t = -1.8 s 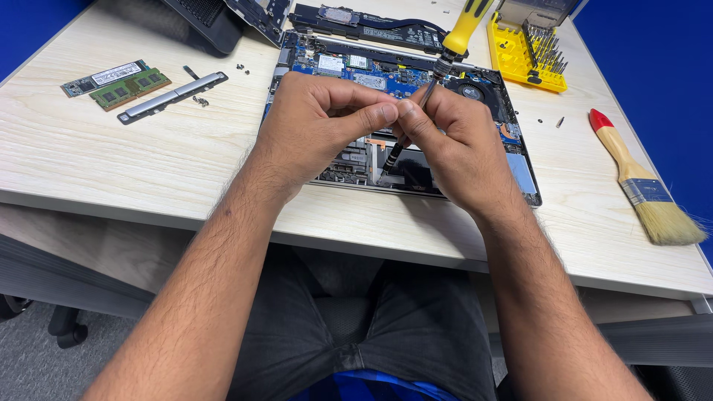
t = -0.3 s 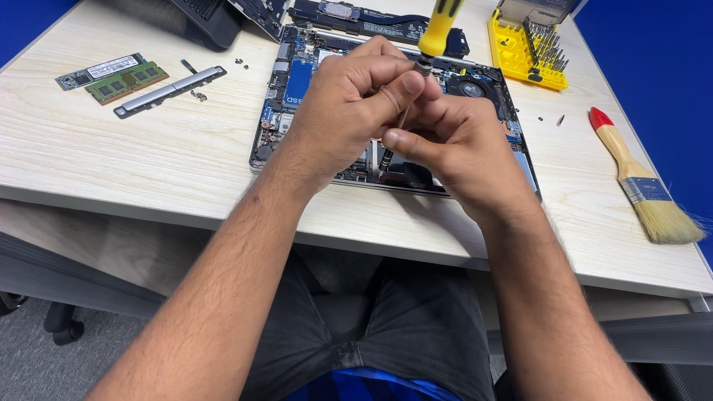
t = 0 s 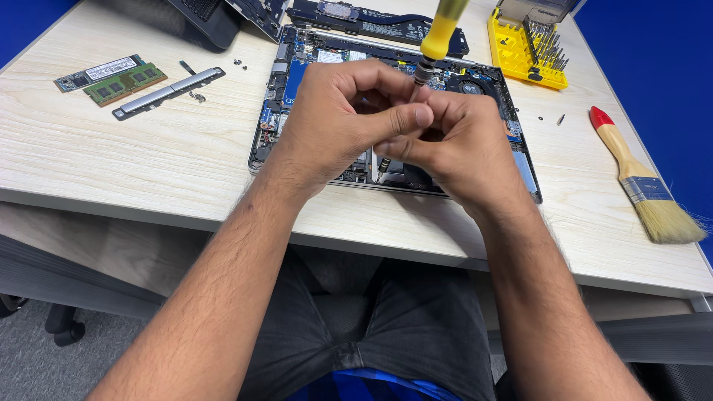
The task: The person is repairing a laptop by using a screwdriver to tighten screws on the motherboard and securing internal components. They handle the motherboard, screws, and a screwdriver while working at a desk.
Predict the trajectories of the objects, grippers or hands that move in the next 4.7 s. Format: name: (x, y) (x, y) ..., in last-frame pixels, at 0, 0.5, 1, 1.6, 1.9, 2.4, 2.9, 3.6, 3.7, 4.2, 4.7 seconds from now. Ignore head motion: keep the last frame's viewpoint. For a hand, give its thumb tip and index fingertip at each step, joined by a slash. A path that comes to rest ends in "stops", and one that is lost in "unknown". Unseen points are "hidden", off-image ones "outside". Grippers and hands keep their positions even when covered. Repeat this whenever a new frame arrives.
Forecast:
yellow and black screwdriver: (429, 60) (427, 55) (425, 39) (546, 54) (490, 135) (514, 138) (515, 144) (506, 149) (506, 149) (514, 149) (515, 148)
left hand: (426, 110)/(423, 97) (417, 109)/(423, 104) (411, 103)/(422, 100) (440, 111)/(440, 108) (458, 165)/(453, 158) (466, 167)/(459, 163) (460, 171)/(452, 165) (463, 166)/(458, 160) (462, 166)/(458, 161) (460, 169)/(456, 164) (458, 172)/(456, 166)
right hand: (385, 142)/(389, 126) (453, 33)/(426, 2) (413, 31)/(422, 9) (551, 4)/(541, 20) (474, 148)/(475, 126) (498, 147)/(506, 126) (496, 151)/(498, 132) (474, 174)/(500, 139) (474, 175)/(501, 141) (486, 162)/(498, 141) (488, 158)/(500, 139)

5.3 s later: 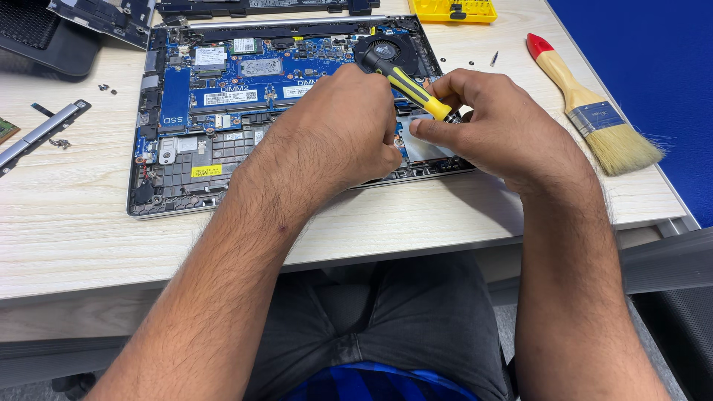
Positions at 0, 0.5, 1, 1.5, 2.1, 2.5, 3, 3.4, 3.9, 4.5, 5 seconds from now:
left hand: (382, 158)/(374, 148) (382, 161)/(374, 146) (378, 159)/(374, 129) (379, 152)/(376, 150) (379, 149)/(378, 145) (382, 149)/(390, 143) (379, 150)/(380, 146) (371, 153)/(373, 149) stops

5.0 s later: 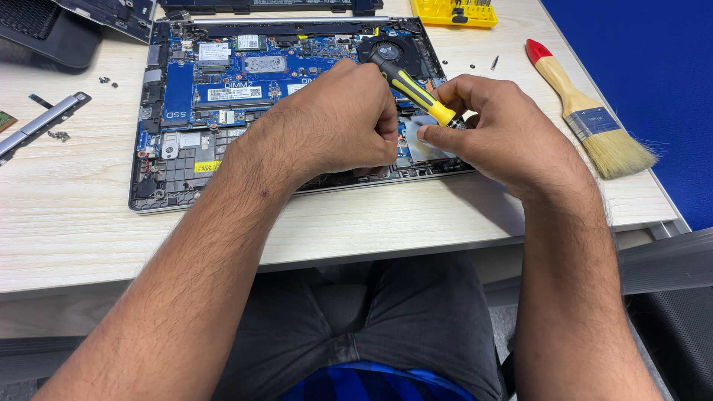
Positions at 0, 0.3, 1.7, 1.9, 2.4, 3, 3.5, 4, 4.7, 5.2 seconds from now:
yellow and black screwdriver: (447, 117) (447, 117) (446, 119) (445, 119) (447, 118) (441, 122) (438, 125) (436, 125) stops
left hand: (377, 154)/(376, 145) (372, 149)/(375, 146) (374, 152)/(373, 147) (375, 153)/(376, 147) (388, 162)/(378, 151) (378, 168)/(385, 151) (386, 167)/(393, 152) (386, 163)/(382, 152) (377, 169)/(385, 158) (376, 174)/(385, 160)
right hand: (423, 136)/(432, 106) (424, 135)/(433, 106) (423, 137)/(432, 109) (422, 137)/(432, 108) (423, 139)/(431, 105) (418, 145)/(425, 113) (413, 151)/(422, 131) (411, 152)/(420, 131) (410, 160)/(420, 137) (407, 159)/(418, 145)

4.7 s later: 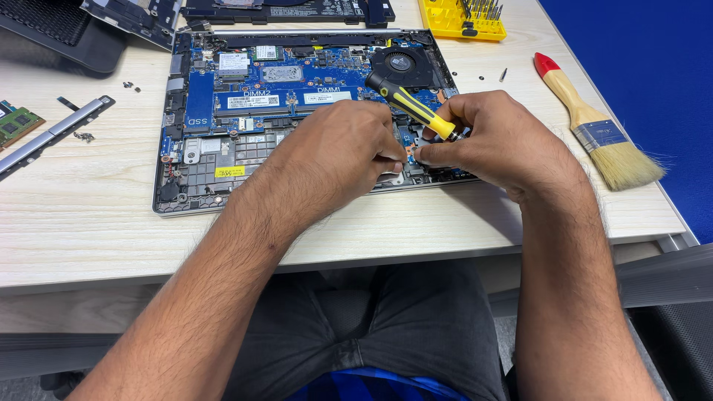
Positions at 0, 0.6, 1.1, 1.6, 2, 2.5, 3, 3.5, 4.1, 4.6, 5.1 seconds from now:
yellow and black screwdriver: (447, 130) (445, 132) (467, 97) (452, 125) (451, 124) (447, 128) (455, 121) (462, 112) (515, 47) (473, 27) (344, 54)
left hand: (390, 170)/(398, 159) (389, 175)/(398, 162) (386, 164)/(400, 154) (380, 160)/(406, 152) (392, 166)/(407, 151) (392, 165)/(397, 156) (396, 165)/(394, 158) (387, 161)/(407, 162) (331, 111)/(336, 102) (196, 120)/(195, 104) (96, 129)/(88, 125)
right hand: (422, 162)/(432, 140) (419, 162)/(430, 148) (444, 107)/(448, 115) (425, 152)/(429, 139) (421, 155)/(432, 140) (414, 158)/(428, 149) (424, 145)/(436, 140) (436, 132)/(447, 131) outside/(496, 26) (524, 15)/(464, 36) (353, 20)/(331, 42)

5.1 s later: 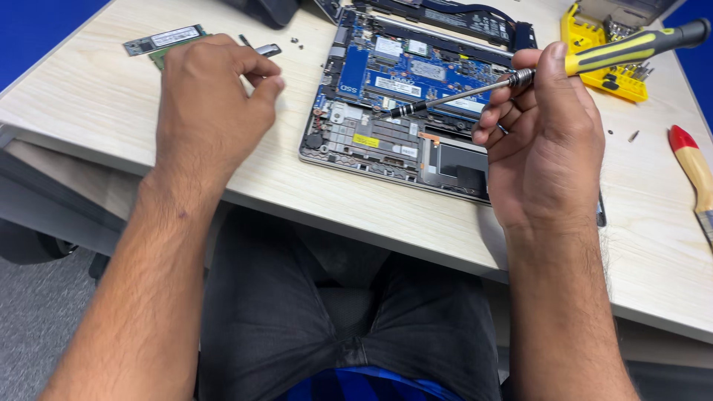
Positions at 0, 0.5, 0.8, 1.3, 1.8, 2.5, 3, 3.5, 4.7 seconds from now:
yellow and black screwdriver: (533, 75) (570, 64) (603, 60) (608, 82) (655, 102) (679, 110) (681, 112) (675, 107) (680, 76)
tiny screw: hidden hidden hidden hidden (479, 80) (506, 89) (504, 91) (504, 88) hidden
left hand: (275, 80)/(270, 75) (262, 78)/(262, 76) (257, 77)/(258, 79) (379, 67)/(384, 66) (471, 78)/(474, 65) (506, 91)/(507, 78) (505, 94)/(502, 81) (497, 91)/(495, 78) (490, 160)/(500, 136)
right hand: (565, 48)/(519, 61) (615, 47)/(565, 65) (646, 60)/(595, 68) (655, 68)/(603, 81) (707, 89)/(650, 91) outside/(671, 109) outside/(678, 112) (711, 107)/(672, 111) (702, 43)/(668, 57)

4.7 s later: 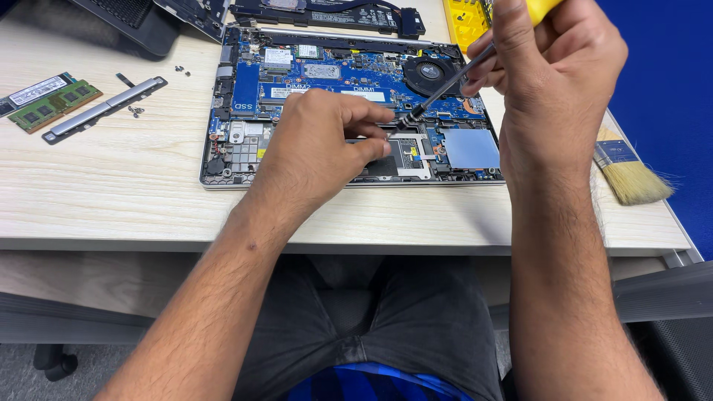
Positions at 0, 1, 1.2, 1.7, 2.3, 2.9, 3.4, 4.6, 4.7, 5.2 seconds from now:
yellow and black screwdriver: (507, 36) (450, 51) (447, 51) (422, 48) (421, 54) (430, 59) (425, 52) (517, 63) (522, 62) (531, 51)
tiny screw: hidden hidden hidden hidden hidden hidden hidden (363, 106) (370, 99) (374, 82)
left hand: (385, 144)/(389, 119) (398, 150)/(401, 140) (405, 153)/(401, 140) (394, 144)/(398, 144) (405, 146)/(412, 136) (396, 146)/(404, 127) (127, 116)/(114, 111) (354, 89)/(348, 95) (362, 86)/(355, 94) (365, 87)/(355, 90)
right hand: (509, 3)/(497, 21) (419, 39)/(430, 25) (407, 45)/(427, 39) (404, 94)/(405, 81) (453, 28)/(455, 27) (440, 3)/outside outside (583, 30)/(567, 37) (590, 35)/(575, 39) (599, 36)/(575, 37)

